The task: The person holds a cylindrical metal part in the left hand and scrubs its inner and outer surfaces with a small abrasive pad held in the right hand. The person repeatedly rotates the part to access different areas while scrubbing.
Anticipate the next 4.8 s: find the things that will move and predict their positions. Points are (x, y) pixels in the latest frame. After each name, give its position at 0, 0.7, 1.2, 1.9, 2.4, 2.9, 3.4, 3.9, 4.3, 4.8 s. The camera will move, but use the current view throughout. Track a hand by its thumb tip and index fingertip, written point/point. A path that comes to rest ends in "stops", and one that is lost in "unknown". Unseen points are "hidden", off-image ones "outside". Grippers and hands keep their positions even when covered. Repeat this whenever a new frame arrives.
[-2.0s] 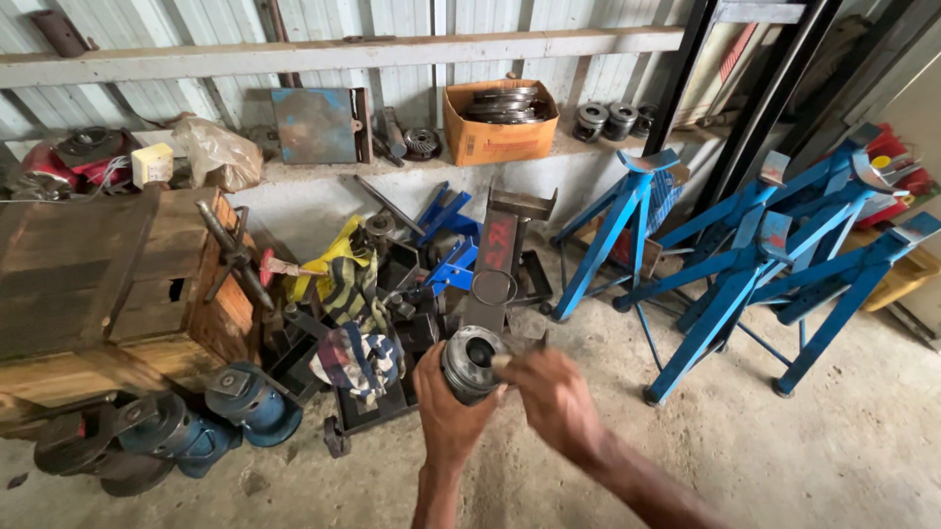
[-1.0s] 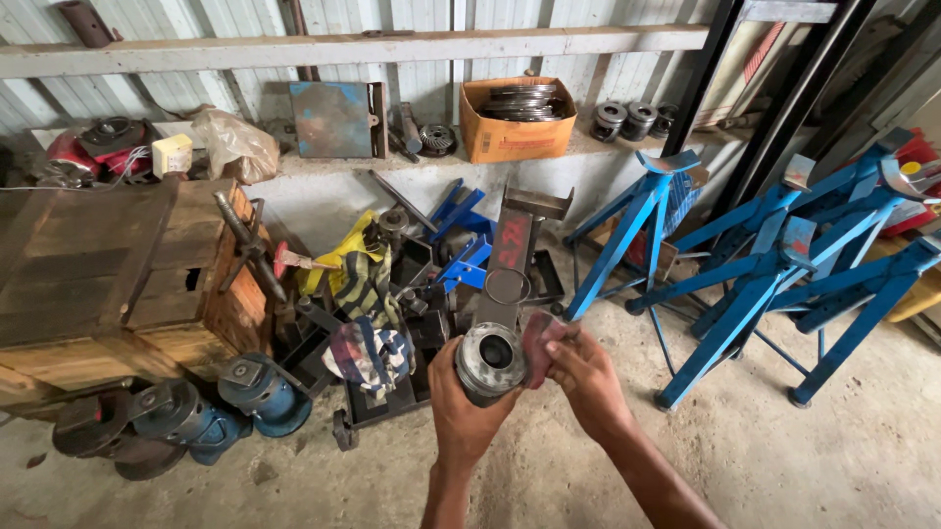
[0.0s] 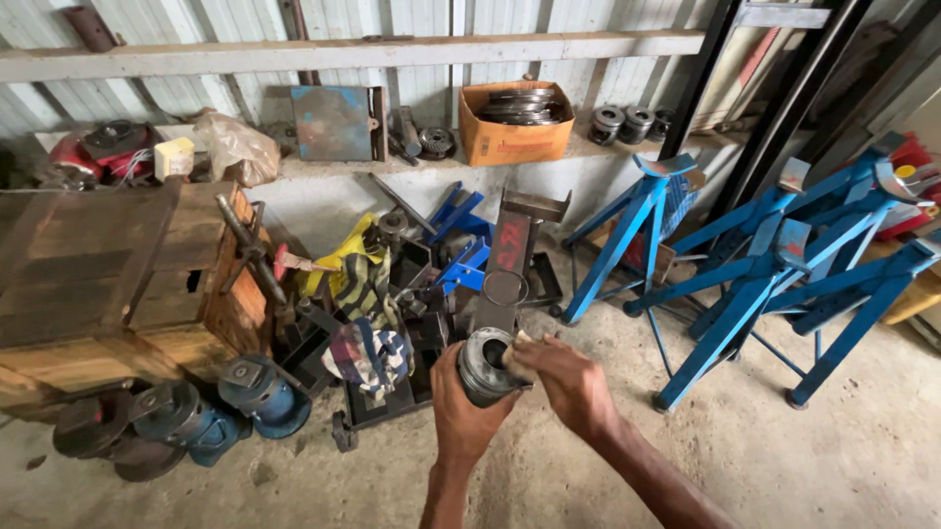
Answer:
cylindrical metal piston: (487, 366) (489, 365) (491, 370) (500, 370) (495, 385) (498, 384) (502, 388) (497, 372) (501, 375) (503, 378)
small piece of sandpaper: (519, 359) (524, 352) (527, 358) (512, 386) (481, 370) (488, 353) (494, 352) (505, 376) (515, 353) (504, 344)
left hand: (518, 390)/(463, 346) (516, 392)/(467, 345) (513, 395)/(484, 348) (523, 401)/(486, 353) (525, 396)/(488, 354) (523, 404)/(486, 353) (526, 409)/(491, 350) (518, 405)/(484, 352) (528, 403)/(483, 352) (527, 405)/(483, 353)
right hand: (538, 366)/(519, 355) (551, 364)/(525, 356) (558, 383)/(532, 383) (529, 408)/(513, 381) (500, 400)/(494, 351) (511, 369)/(502, 357) (516, 364)/(501, 353) (529, 401)/(517, 382) (539, 371)/(530, 358) (527, 360)/(519, 346)

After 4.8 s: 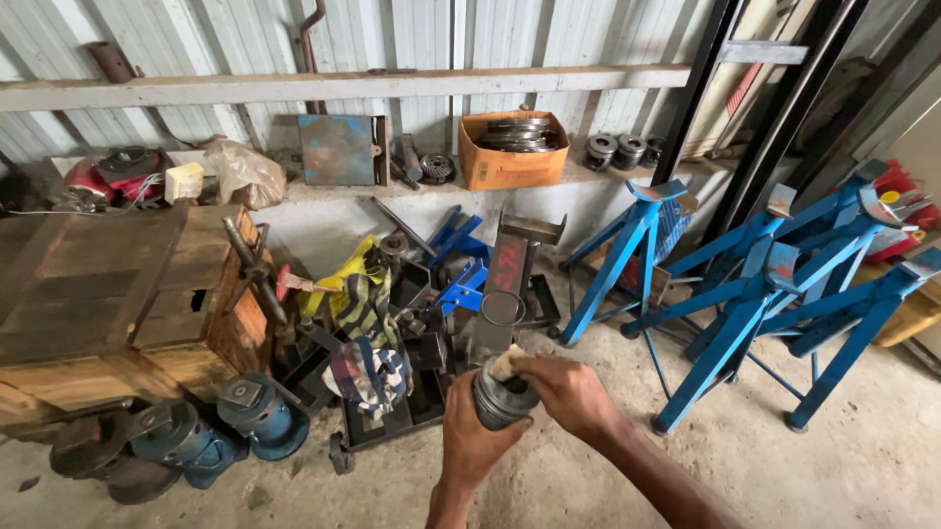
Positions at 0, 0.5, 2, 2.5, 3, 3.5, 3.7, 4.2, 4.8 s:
cylindrical metal piston: (503, 397) (504, 399) (498, 385) (493, 388) (512, 406) (510, 402) (516, 413) stops
small piece of sandpaper: (504, 363) (502, 362) (503, 402) (528, 380) (499, 369) (503, 391) (504, 392) (507, 375) (505, 376)
left hand: (527, 424)/(484, 371) (532, 424)/(484, 371) (518, 420)/(479, 366) (520, 412)/(486, 369) (543, 433)/(500, 376) (538, 427)/(502, 383) (538, 431)/(494, 384) (552, 439)/(511, 393) (539, 431)/(503, 401)
right hand: (527, 378)/(519, 364) (523, 375)/(514, 362) (524, 423)/(513, 410) (547, 398)/(538, 383) (519, 387)/(512, 374) (527, 409)/(516, 395) (533, 407)/(524, 393) (522, 381)/(517, 376) (519, 389)/(521, 384)

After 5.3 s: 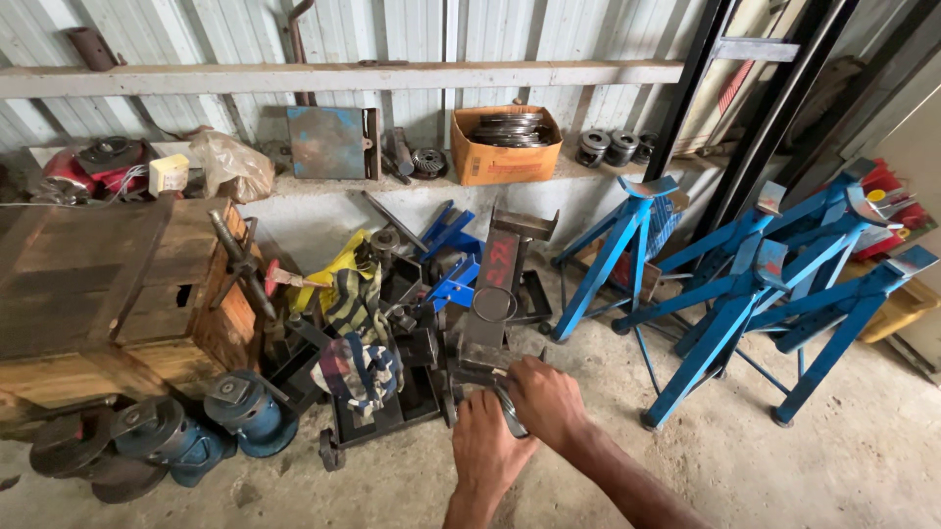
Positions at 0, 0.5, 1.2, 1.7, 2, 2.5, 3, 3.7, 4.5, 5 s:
cylindrical metal piston: (510, 411) (496, 399) (509, 403) (533, 410) (553, 411) (564, 422) (565, 410) (532, 426) (480, 428) (491, 428)
small piece of sandpaper: (500, 373) (541, 396) (550, 352) (543, 358) (551, 348) (544, 348) (549, 354) (537, 355) (489, 388) (511, 400)
left hand: (537, 432)/(500, 401) (518, 407)/(490, 381) (506, 405)/(501, 381) (556, 434)/(523, 386) (581, 451)/(534, 380) (587, 466)/(537, 379) (563, 461)/(541, 380) (494, 398)/(526, 395) (442, 412)/(465, 400) (458, 406)/(473, 399)
right hand: (509, 382)/(513, 380) (554, 405)/(547, 397) (558, 362)/(557, 364) (562, 366)/(552, 368) (570, 352)/(555, 366) (562, 345)/(554, 353) (568, 360)/(555, 362) (556, 359)/(550, 358) (491, 409)/(492, 392) (506, 406)/(508, 394)

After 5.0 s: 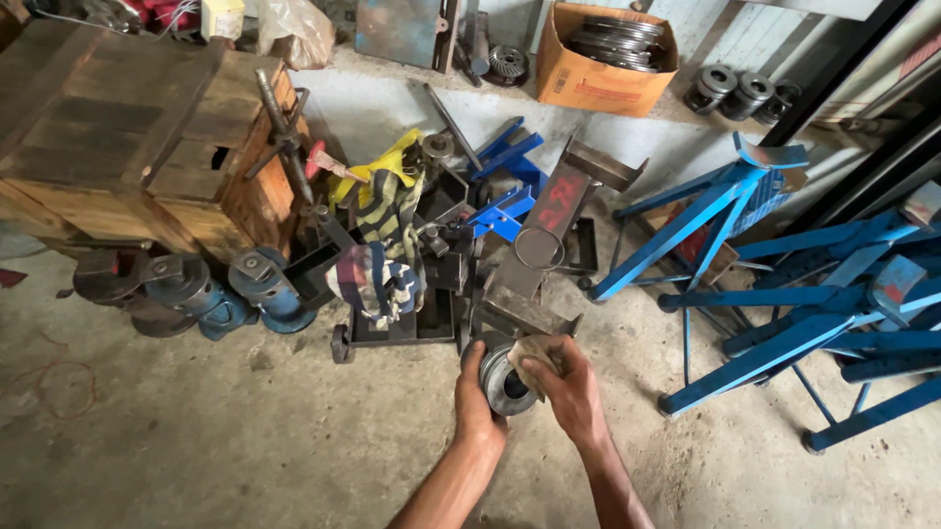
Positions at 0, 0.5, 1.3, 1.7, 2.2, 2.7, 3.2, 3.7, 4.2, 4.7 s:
small piece of sandpaper: (534, 357) (548, 358) (544, 361) (546, 357) (581, 348) (550, 360) (551, 361) (554, 360) (556, 361) (560, 366)
left hand: (476, 347)/(494, 342) (481, 342)/(482, 343) (489, 339)/(500, 337) (495, 341)/(510, 341) (478, 335)/(499, 334) (484, 336)/(503, 336) stops
right hand: (527, 363)/(532, 350) (534, 362)/(541, 351) (531, 362)/(542, 355) (535, 359)/(545, 352) (580, 348)/(594, 332) (537, 363)/(540, 348) (537, 363)/(540, 350) (538, 363)/(540, 352) stops

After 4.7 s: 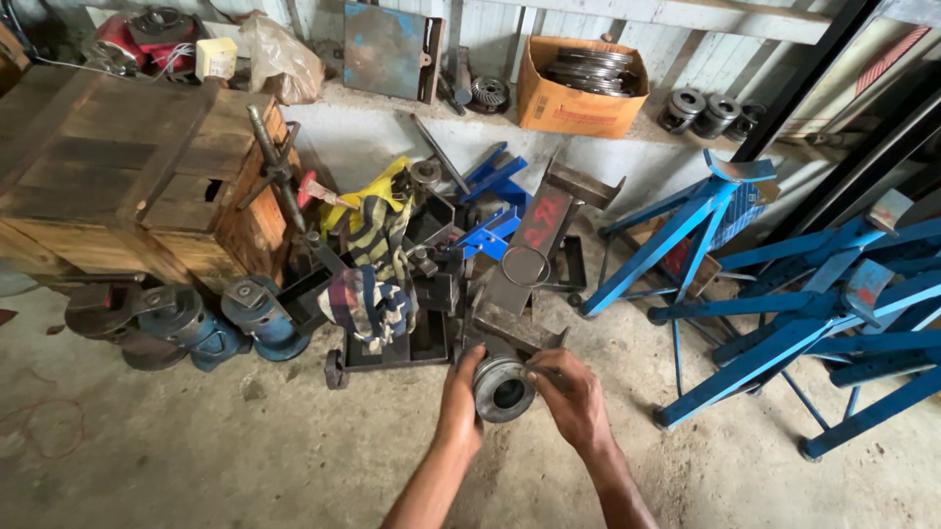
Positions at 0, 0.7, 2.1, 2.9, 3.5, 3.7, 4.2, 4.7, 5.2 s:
cylindrical metal piston: (501, 386) (500, 385) (488, 379) (502, 386) (502, 386) (510, 395) (507, 390) (485, 378) (475, 369)
small piece of sandpaper: (548, 376) (545, 379) (544, 376) (539, 377) (546, 373) (539, 374) (553, 378) (533, 375) (528, 378)
left hand: (476, 351)/(490, 350) (477, 351)/(481, 349) (458, 347)/(466, 342) (476, 352)/(480, 353) (474, 352)/(491, 351) (492, 358)/(491, 353) (478, 355)/(496, 353) (450, 349)/(475, 345) (437, 356)/(461, 343)
right hand: (533, 377)/(536, 365) (527, 376)/(533, 366) (537, 376)/(541, 368) (524, 377)/(529, 365) (528, 371)/(533, 363) (523, 370)/(529, 362) (533, 376)/(541, 364) (516, 376)/(523, 371) (509, 375)/(515, 374)

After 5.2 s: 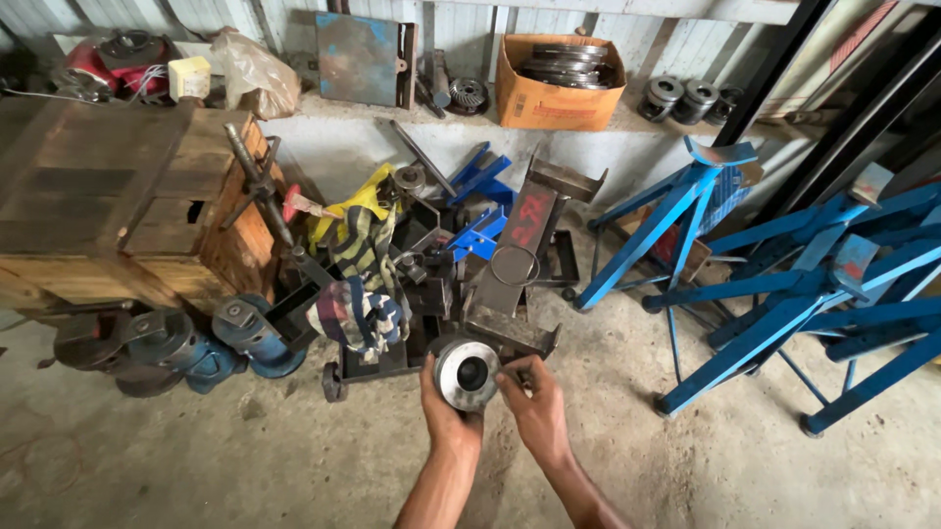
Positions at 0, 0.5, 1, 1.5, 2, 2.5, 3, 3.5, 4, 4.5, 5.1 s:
cylindrical metal piston: (466, 373) (474, 375) (479, 377) (491, 385) (496, 386) (505, 392) (502, 396) (499, 393) (502, 392) (497, 390) (492, 387)
small piece of sandpaper: (519, 379) (519, 375) (526, 371) (537, 366) (536, 366) (537, 372) (519, 376) (516, 380) (532, 372) (527, 383) (516, 382)
left hand: (428, 363)/(451, 349) (435, 360)/(461, 348) (442, 360)/(466, 350) (456, 362)/(484, 356) (460, 360)/(486, 355) (472, 365)/(493, 363) (476, 366)/(499, 363) (476, 363)/(496, 362) (470, 367)/(489, 365) (469, 363)/(477, 365) (464, 362)/(473, 365)
right hand: (500, 377)/(506, 376) (501, 376)/(508, 370) (507, 371)/(515, 366) (519, 364)/(526, 361) (520, 369)/(525, 364) (519, 371)/(522, 362) (501, 389)/(502, 382) (503, 387)/(506, 377) (514, 369)/(519, 359) (508, 377)/(515, 368) (501, 379)/(509, 368)

